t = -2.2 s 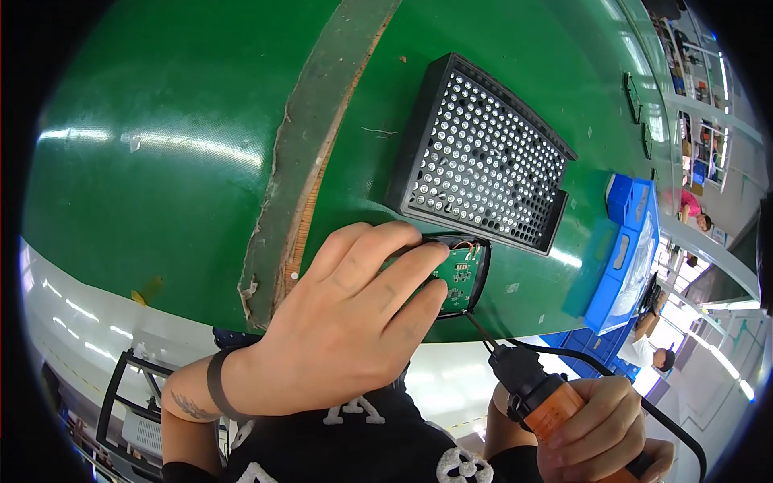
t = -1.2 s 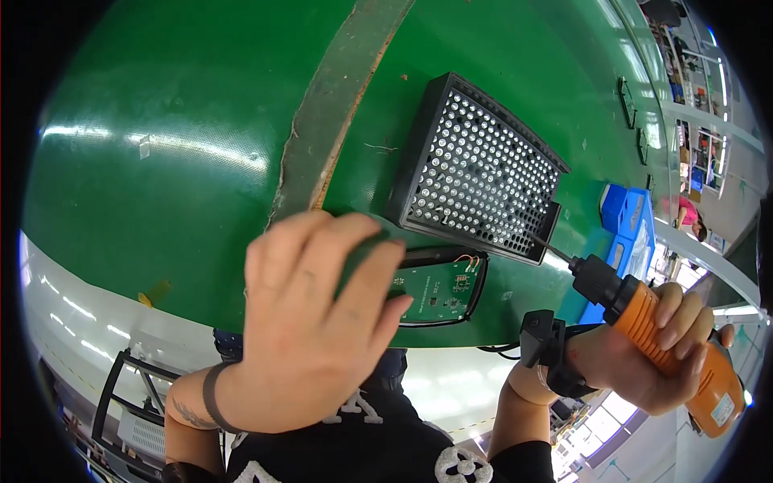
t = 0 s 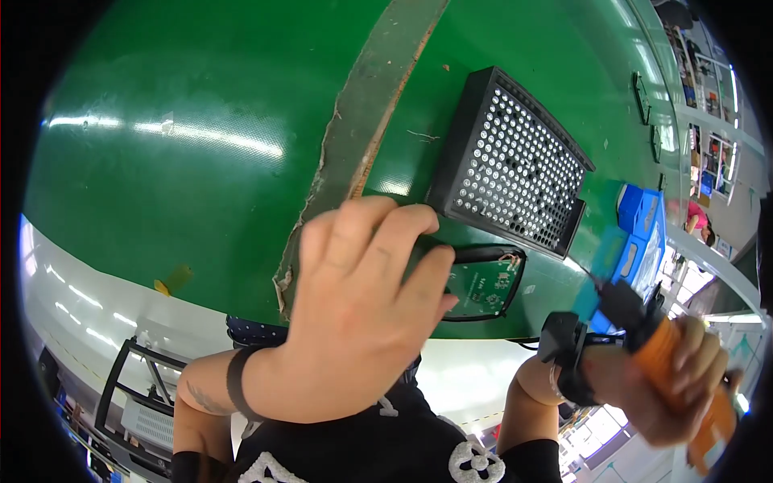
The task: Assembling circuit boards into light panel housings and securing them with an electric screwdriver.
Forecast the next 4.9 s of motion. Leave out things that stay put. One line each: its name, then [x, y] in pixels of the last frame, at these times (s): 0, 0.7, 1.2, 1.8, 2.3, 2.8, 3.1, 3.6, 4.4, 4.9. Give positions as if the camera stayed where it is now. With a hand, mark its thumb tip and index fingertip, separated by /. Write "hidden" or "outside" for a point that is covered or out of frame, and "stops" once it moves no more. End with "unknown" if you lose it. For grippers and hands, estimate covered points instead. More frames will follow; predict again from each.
orange electric screwdriver: [664, 356] [590, 399] [591, 391] [660, 394] [609, 224] [638, 245] stops
black housing with green circuit board: [465, 283] [464, 275] [466, 277] [579, 318] [659, 134] [582, 252] [580, 283] [646, 325] [585, 385] [599, 348]
clear plastic cover: hidden hidden hidden hidden [650, 329] [616, 302] [631, 308] [656, 377] [598, 390] [606, 354]
left hand: [430, 302]/[444, 256] [438, 304]/[459, 255] [440, 303]/[459, 256] [534, 270]/[545, 231] [667, 192]/[641, 130] [528, 365]/[572, 208] [544, 354]/[573, 213] [634, 382]/[632, 203] [531, 380]/[564, 293] [543, 342]/[550, 317]

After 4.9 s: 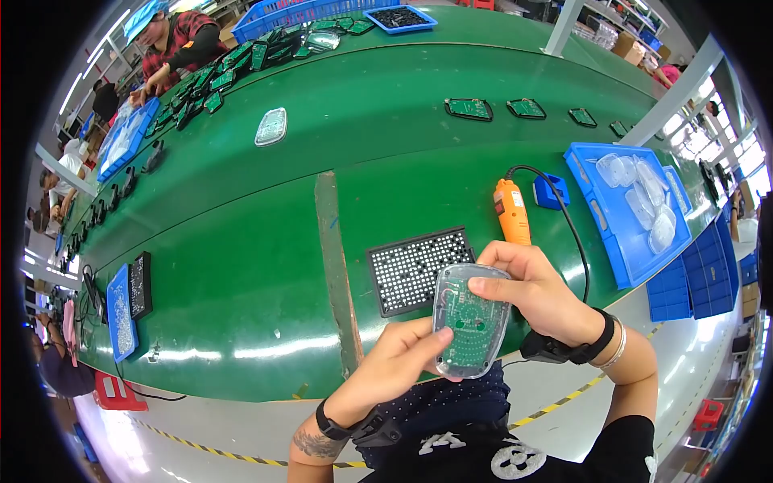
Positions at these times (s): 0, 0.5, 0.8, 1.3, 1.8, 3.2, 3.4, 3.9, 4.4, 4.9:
orange electric screwdriver: [515, 223] [515, 223] [515, 223] [512, 242] [623, 227] [558, 230] [560, 243] [515, 370] [510, 372] [502, 372]
black housing with green circuit board: [470, 320] [467, 312] [451, 238] [340, 88] [340, 88] hidden hidden hidden hidden hidden
clear plastic cover: [470, 320] [467, 312] [451, 238] [340, 88] [340, 88] hidden hidden hidden hidden hidden
black housing with green circuit board: [469, 109] [469, 109] [469, 109] [469, 109] [450, 130] [421, 337] stops
left hand: [453, 338]/[468, 324] [455, 339]/[466, 323] [435, 251]/[438, 251] [451, 129]/[445, 94] [450, 158]/[452, 131] [434, 368]/[430, 336] [436, 366]/[432, 338] [428, 366]/[425, 344] [433, 373]/[428, 345] [433, 372]/[428, 347]
right hand: [473, 284]/[478, 283] [470, 338]/[464, 290] [509, 309]/[510, 266] [513, 267]/[522, 230] [624, 270]/[595, 231] [533, 211]/[545, 158] [547, 224]/[550, 194] [529, 423]/[580, 355] [515, 421]/[568, 360] [505, 422]/[555, 366]

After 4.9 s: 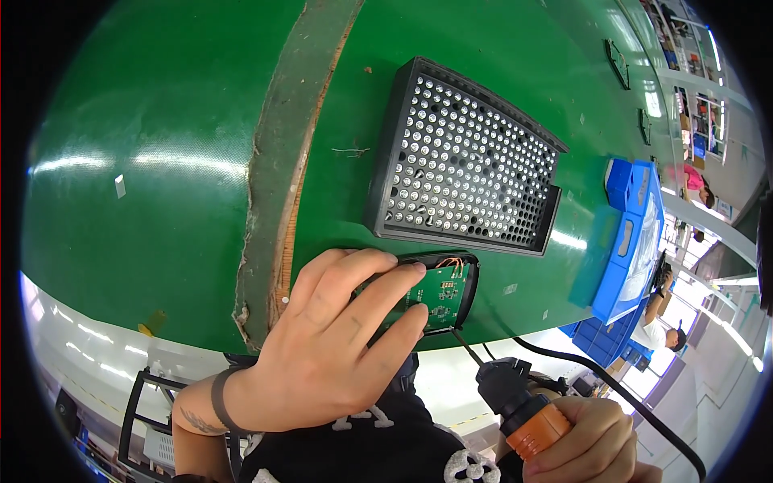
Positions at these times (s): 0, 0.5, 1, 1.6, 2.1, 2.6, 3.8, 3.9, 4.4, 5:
orange electric screwdriver: [548, 437] [543, 439] [616, 420] [658, 326] [662, 322] [684, 337] [557, 436] outside [636, 224] [592, 213]
black housing with green circuit board: [422, 293] [423, 294] [426, 297] [417, 295] [444, 294] [438, 294] [434, 296] [443, 296] [462, 299] [431, 274]
left hand: [391, 336]/[417, 312] [395, 336]/[415, 313] [397, 340]/[414, 315] [373, 324]/[362, 273] [413, 318]/[408, 274] [415, 311]/[413, 271] [417, 311]/[418, 271] [420, 313]/[423, 275] [423, 319]/[447, 291] [427, 307]/[439, 251]

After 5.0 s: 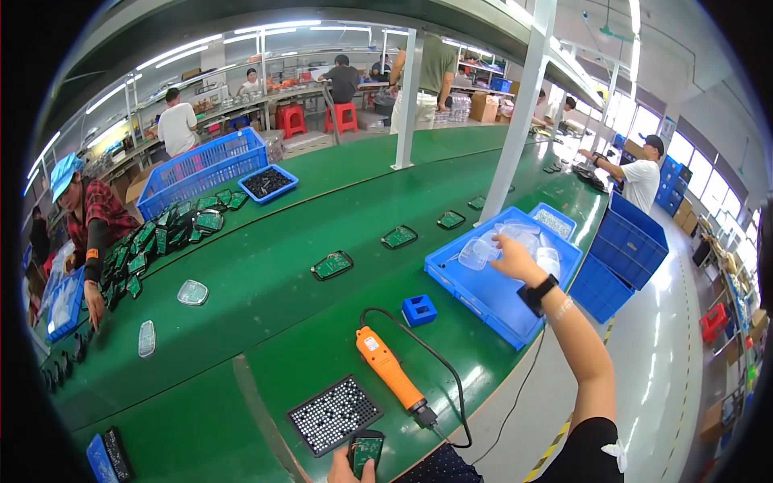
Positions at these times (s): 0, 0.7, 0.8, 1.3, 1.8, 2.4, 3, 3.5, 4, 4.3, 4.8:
orange electric screwdriver: [391, 372] [391, 372] [391, 372] [391, 372] [391, 372] [391, 372] [391, 372] [405, 370] [416, 319] [391, 349] [396, 342]
black housing with green circuit board: [365, 453] [336, 458] [330, 456] [338, 444] [342, 457] [354, 466] [350, 444] [237, 279] stops
clear plastic cover: hidden [476, 242] [483, 238] [345, 466] [342, 457] [354, 466] [350, 444] [237, 279] stops
black housing with green circuit board: [331, 266] [331, 266] [331, 266] [331, 266] [331, 266] [331, 266] [331, 266] [331, 266] [304, 346] [364, 469] [374, 459]
left hand: [373, 464]/[351, 445] [336, 465]/[325, 447] [338, 467]/[324, 442] [300, 466]/[307, 430] [346, 472]/[326, 439] [356, 482]/[331, 460] [343, 461]/[341, 444] [305, 289]/[294, 266] [307, 370]/[304, 345] outside/[368, 474] [385, 480]/[369, 463]
right hand: [491, 265]/[492, 242] [476, 254]/[479, 248] [484, 243]/[490, 236] [356, 457]/[324, 445] [330, 434]/[306, 416] [342, 457]/[326, 446] [389, 412]/[377, 392] [403, 382]/[402, 350] [392, 315]/[392, 275] [362, 346]/[368, 298] [369, 335]/[371, 293]

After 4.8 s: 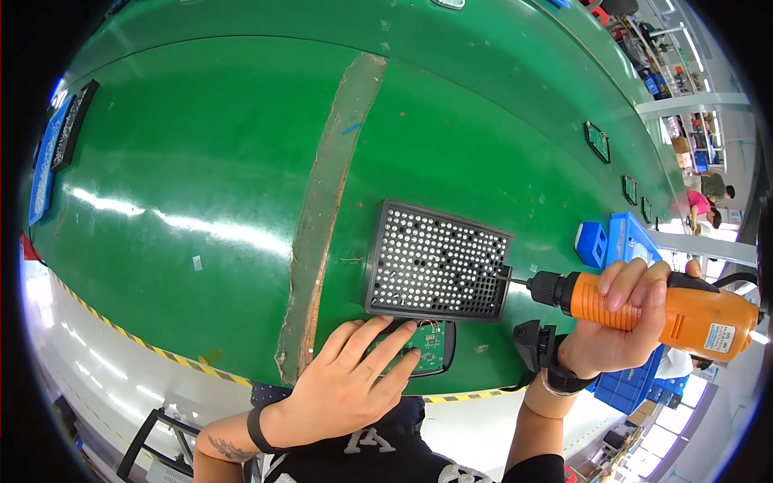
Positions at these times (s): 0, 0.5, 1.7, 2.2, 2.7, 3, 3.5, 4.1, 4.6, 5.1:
orange electric screwdriver: [640, 310] [636, 339] hidden [506, 441] [594, 424] [604, 351] [598, 349] [496, 427] [489, 427] [487, 423]
black housing with green circuit board: [411, 348] [413, 350] [415, 349] [414, 349] [434, 357] [436, 353] [431, 356] stops
left hand: [397, 383]/[409, 356] [398, 379]/[409, 355] [401, 377]/[412, 356] [401, 376]/[412, 357] [422, 384]/[433, 364] [421, 370]/[420, 343] [409, 369]/[407, 343] stops
right hand: [660, 288]/[692, 253] [670, 334]/[699, 300] unknown

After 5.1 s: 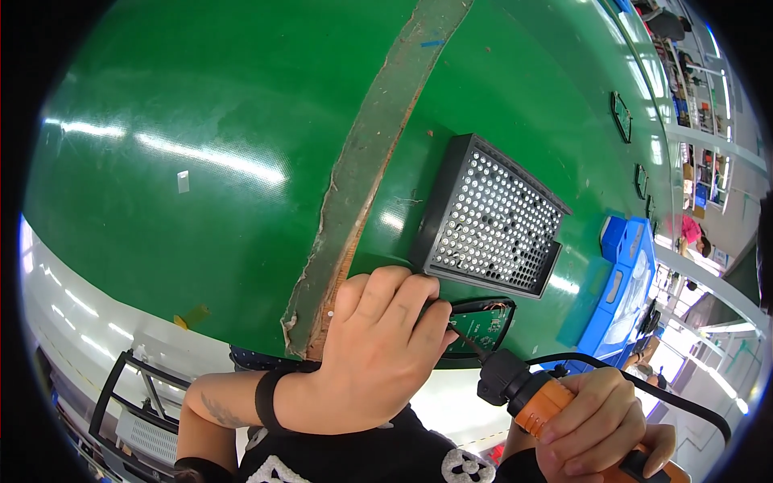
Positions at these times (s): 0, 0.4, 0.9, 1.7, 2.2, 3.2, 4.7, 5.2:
orange electric screwdriver: [562, 419] [568, 422] [676, 343] [573, 260] [573, 260] [573, 260] [565, 261] [692, 366]
black housing with green circuit board: [464, 328] [464, 327] [459, 325] [426, 315] [502, 326] [447, 386] outside outside
clear plastic cover: hidden hidden hidden [615, 321] [585, 344] [422, 332] outside outside
black housing with green circuit board: [621, 117] [621, 117] [621, 117] [621, 117] [621, 117] [621, 117] [614, 93] [545, 303]
right hand: outside/[671, 464] outside/[673, 463] [650, 337]/[679, 292] [599, 319]/[623, 320] [563, 382]/[639, 348] [426, 433]/[515, 386] [557, 291]/[568, 236] [694, 358]/[714, 327]

